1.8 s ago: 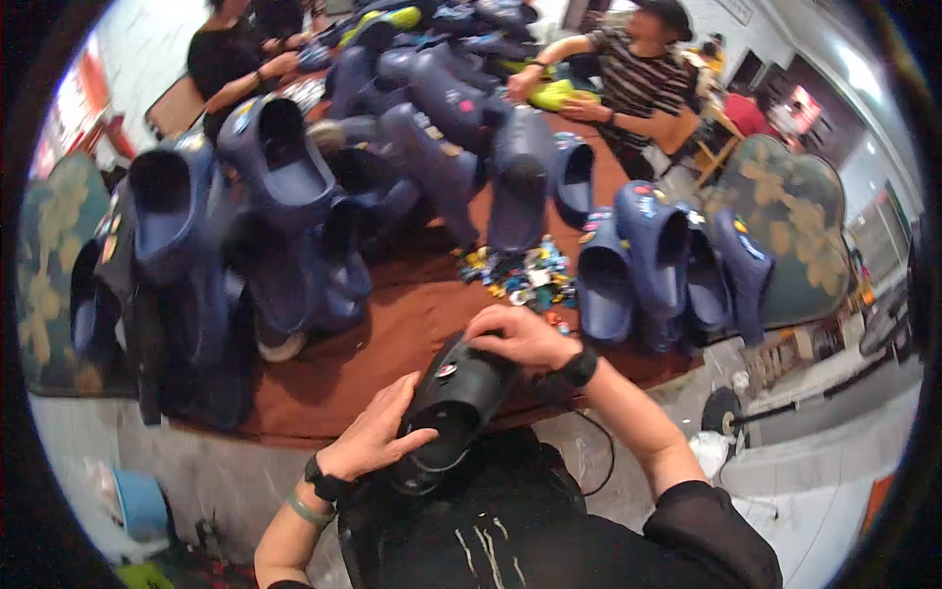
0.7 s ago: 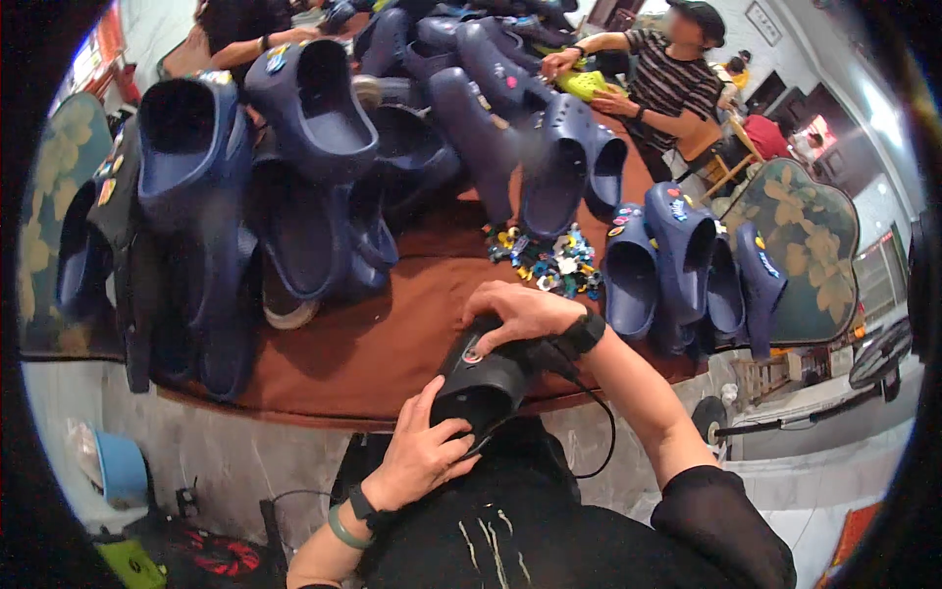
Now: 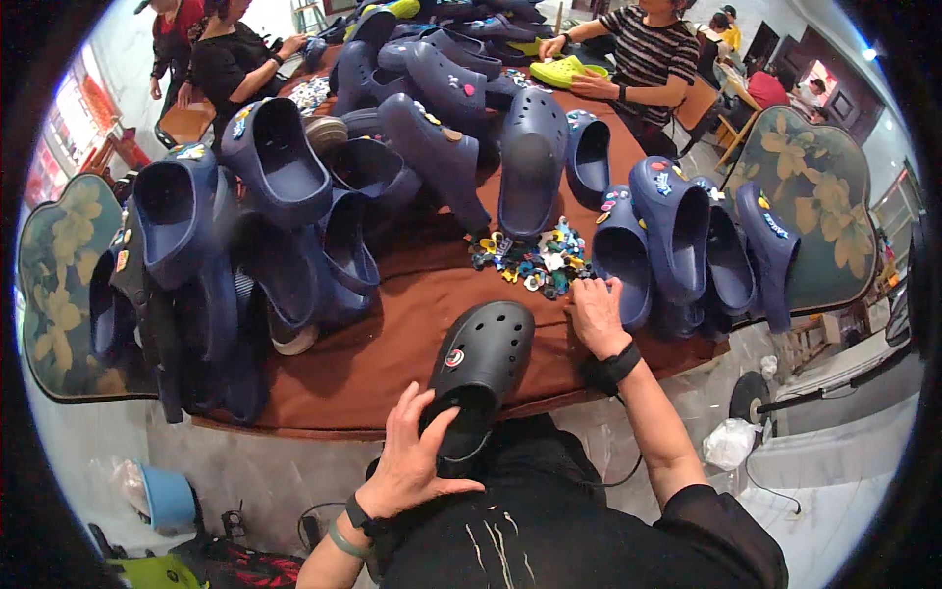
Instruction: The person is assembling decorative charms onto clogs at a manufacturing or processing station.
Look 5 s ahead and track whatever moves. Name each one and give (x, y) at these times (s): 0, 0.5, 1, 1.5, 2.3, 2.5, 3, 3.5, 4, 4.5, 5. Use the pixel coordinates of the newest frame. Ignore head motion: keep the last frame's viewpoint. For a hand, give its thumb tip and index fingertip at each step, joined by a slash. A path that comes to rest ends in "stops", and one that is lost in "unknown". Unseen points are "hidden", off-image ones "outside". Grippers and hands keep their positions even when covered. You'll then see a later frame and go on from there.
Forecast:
left hand: (477, 487)/(456, 413) (489, 457)/(474, 400) (491, 456)/(474, 408) (476, 455)/(460, 409) (476, 458)/(461, 410) (488, 456)/(472, 411) (490, 459)/(473, 420) (484, 448)/(453, 402) (482, 442)/(450, 397) (484, 444)/(453, 393) (488, 447)/(457, 391)
right hand: (572, 303)/(573, 298) (485, 333)/(485, 328) (487, 347)/(486, 340) (464, 335)/(470, 332) (471, 347)/(473, 343) (478, 332)/(489, 326) (484, 345)/(485, 321) (525, 298)/(533, 288) (554, 321)/(552, 317) (499, 320)/(486, 310) (501, 343)/(497, 337)

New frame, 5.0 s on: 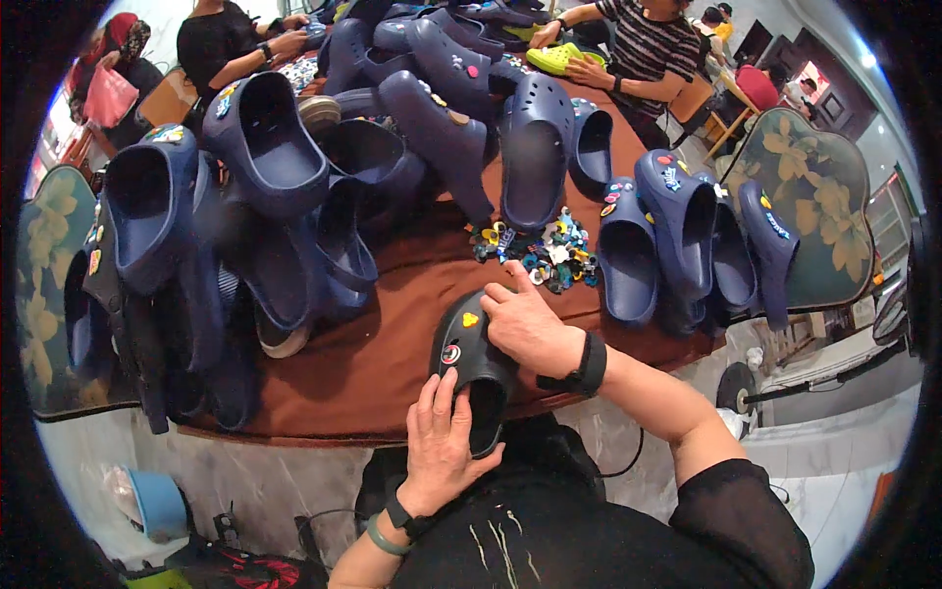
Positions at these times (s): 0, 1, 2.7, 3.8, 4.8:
red, white and teal charm: hidden hidden hidden (533, 277) (528, 358)
right hand: (508, 340)/(503, 333) (551, 284)/(551, 276) (524, 341)/(515, 331) (533, 281)/(533, 272) (517, 373)/(513, 357)

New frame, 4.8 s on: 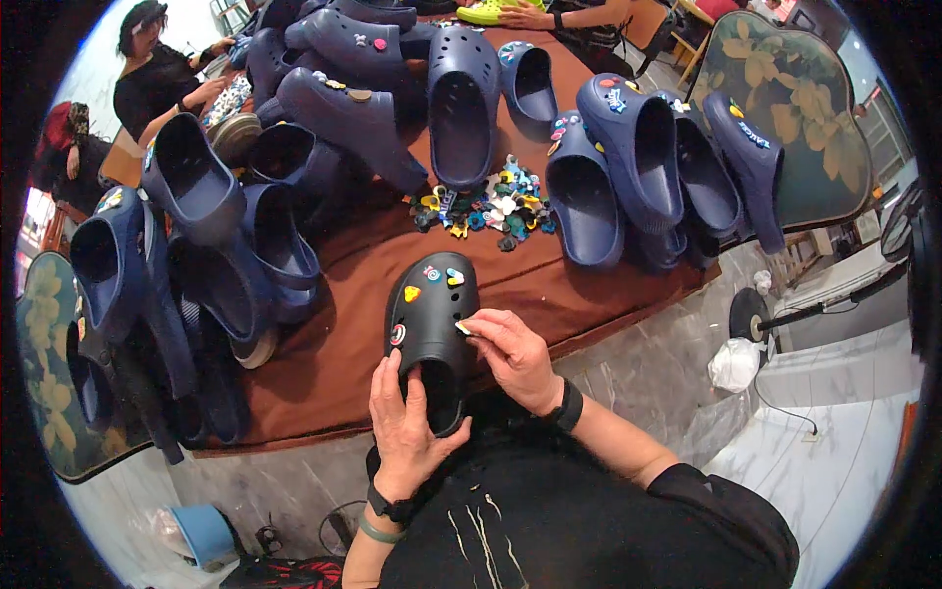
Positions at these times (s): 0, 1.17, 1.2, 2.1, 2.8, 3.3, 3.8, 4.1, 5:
right hand: (479, 340)/(467, 324) (514, 243)/(499, 225) (512, 245)/(500, 228) (468, 309)/(458, 294) (467, 309)/(466, 301) (451, 305)/(456, 291) (442, 310)/(421, 262) (461, 304)/(448, 253) (460, 303)/(447, 274)

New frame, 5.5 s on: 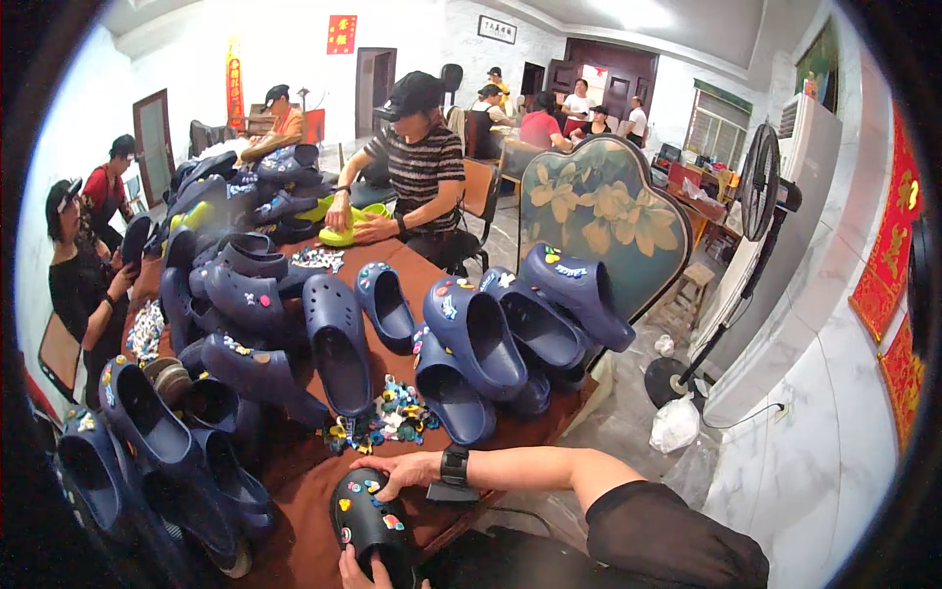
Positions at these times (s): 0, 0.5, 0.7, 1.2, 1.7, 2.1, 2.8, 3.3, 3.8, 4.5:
black clog: (372, 527) (370, 525) (370, 526) (370, 527) (377, 541) (378, 462) (387, 313) stops
navy blue clog: (339, 345) (339, 345) (339, 345) (339, 345) (339, 345) (339, 345) (339, 345) (320, 353) (387, 486) (350, 542)
left hand: (420, 582)/(375, 553) (423, 584)/(376, 555) (424, 585)/(377, 557) (414, 579)/(372, 556) (363, 569)/(345, 542) (368, 554)/(343, 523) (378, 568)/(353, 553) (376, 565)/(356, 554) (377, 566)/(351, 552) outside/(321, 568)
right hand: (381, 507)/(347, 475) (382, 503)/(349, 474) (383, 506)/(350, 476) (379, 503)/(360, 470) (410, 555)/(403, 504) (423, 491)/(409, 422) (385, 321)/(390, 304) (344, 346)/(346, 308) (433, 439)/(400, 427) (384, 453)/(386, 451)

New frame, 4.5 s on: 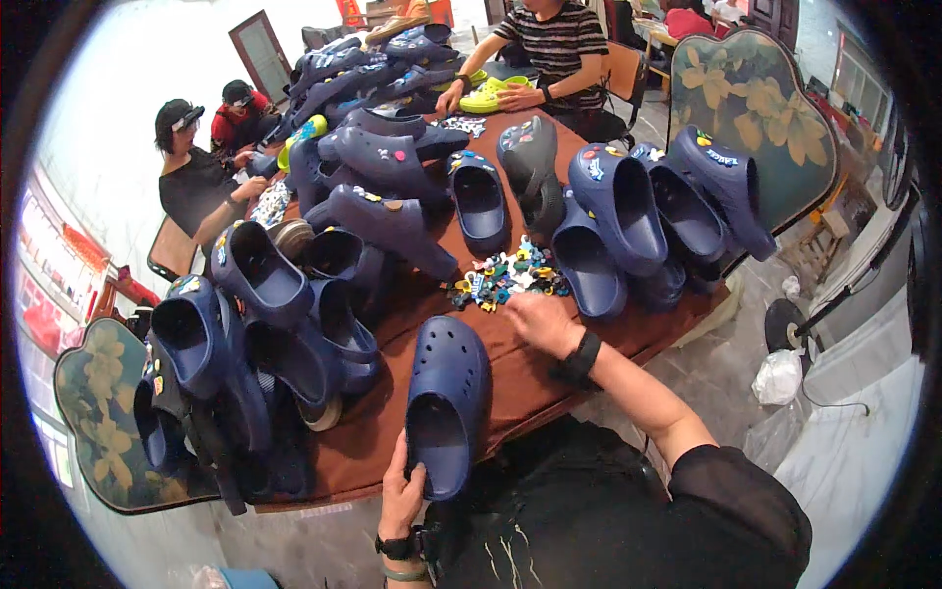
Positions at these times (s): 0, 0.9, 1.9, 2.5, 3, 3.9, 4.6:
left hand: (420, 469)/(409, 429) (474, 445)/(421, 408) (467, 441)/(425, 406) (469, 447)/(425, 414) (480, 444)/(435, 417) stops
right hand: (505, 316)/(507, 314) (514, 345)/(503, 347) (646, 351)/(647, 346) (573, 353)/(565, 342) (541, 307)/(541, 292) (524, 330)/(521, 320) (482, 411)/(475, 397)

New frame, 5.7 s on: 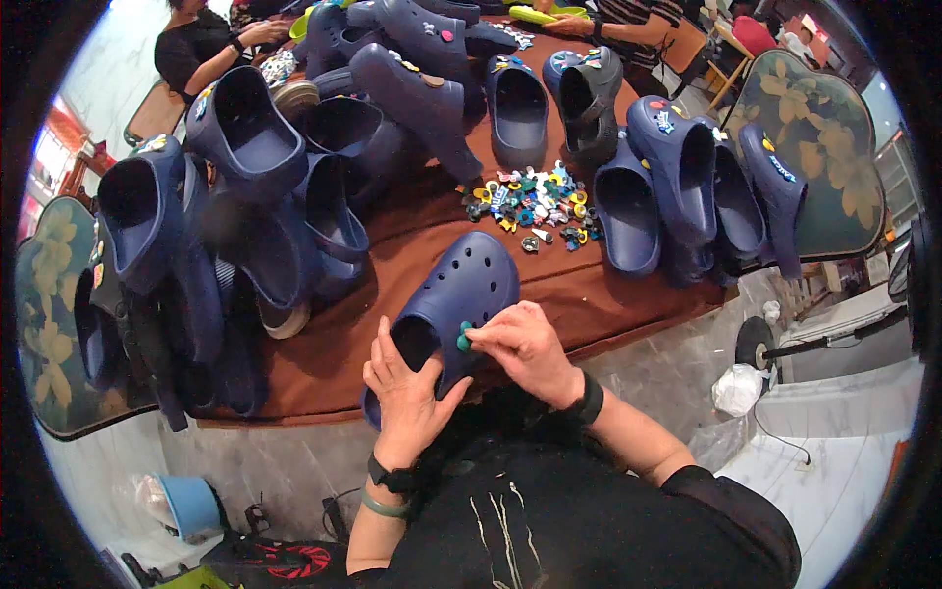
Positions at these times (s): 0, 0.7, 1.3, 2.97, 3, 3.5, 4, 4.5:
navy blue clog: (447, 315) (442, 315) (443, 316) (447, 284) (445, 282) (454, 275) (445, 282) (445, 285)
small grey and white charm: (530, 244) (530, 244) (526, 243) (476, 308) stops
left hand: (461, 383)/(439, 362) (457, 381)/(434, 366) (457, 380)/(433, 364) (437, 368)/(416, 343) stops
right hand: (483, 345)/(471, 336) (477, 324)/(489, 317) (534, 250)/(539, 246) (467, 322)/(462, 301) (467, 318)/(463, 300) (464, 318)/(460, 304) (462, 313)/(466, 303) (465, 328)/(462, 302)

